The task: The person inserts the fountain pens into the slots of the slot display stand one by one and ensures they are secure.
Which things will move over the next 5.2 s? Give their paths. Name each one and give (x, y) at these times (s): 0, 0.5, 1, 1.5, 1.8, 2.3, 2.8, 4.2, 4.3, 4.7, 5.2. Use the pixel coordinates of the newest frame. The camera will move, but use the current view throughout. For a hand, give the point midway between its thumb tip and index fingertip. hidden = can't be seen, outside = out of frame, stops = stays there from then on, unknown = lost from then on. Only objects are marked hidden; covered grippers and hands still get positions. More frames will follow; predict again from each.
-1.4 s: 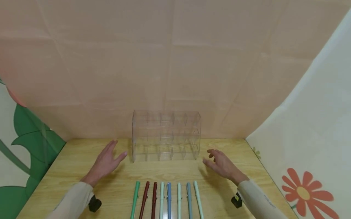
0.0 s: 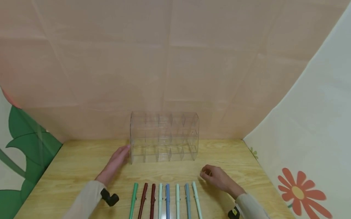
mint green fountain pen: (197, 201) (197, 201) (197, 201) (198, 201) (198, 201) (202, 201) (205, 200) (204, 182) (204, 180) (202, 173) (202, 165)
right hand: (207, 174) (203, 179) (200, 181) (198, 184) (197, 185) (198, 185) (200, 186) (204, 166) (204, 165) (206, 159) (207, 152)

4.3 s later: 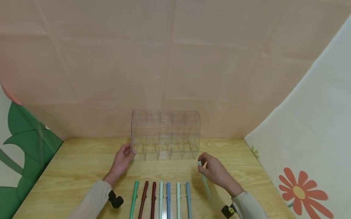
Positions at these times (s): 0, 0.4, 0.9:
mint green fountain pen: (205, 179) (203, 171) (203, 164)
right hand: (205, 164) (206, 158) (208, 152)

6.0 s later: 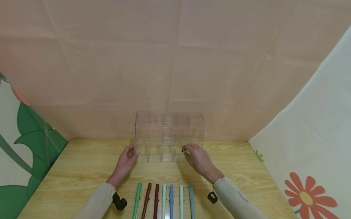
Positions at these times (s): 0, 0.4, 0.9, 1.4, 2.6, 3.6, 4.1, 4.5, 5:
right hand: (190, 152) (190, 152) (191, 151) (195, 152) (198, 171) (196, 188) stops

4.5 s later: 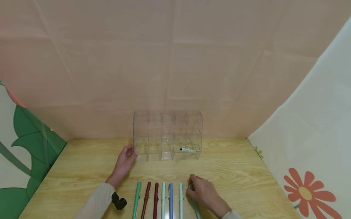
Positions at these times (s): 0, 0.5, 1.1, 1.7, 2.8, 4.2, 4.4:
gray-blue fountain pen: (195, 203) (197, 202) (199, 197) (198, 191) (190, 172) (184, 141) (185, 140)
right hand: (195, 188) (195, 186) (196, 180) (197, 174) (198, 162) (195, 134) (196, 133)

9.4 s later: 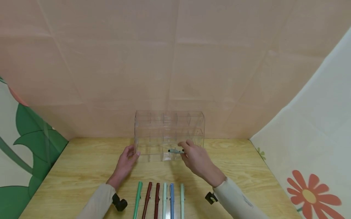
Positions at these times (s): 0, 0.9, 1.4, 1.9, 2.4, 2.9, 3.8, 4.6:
mint green fountain pen: (182, 203) (182, 203) (182, 203) (182, 203) (188, 204) (191, 196) (187, 173) (203, 134)
right hand: (186, 151) (190, 173) (187, 185) (184, 190) (185, 189) (188, 182) (193, 166) (213, 128)

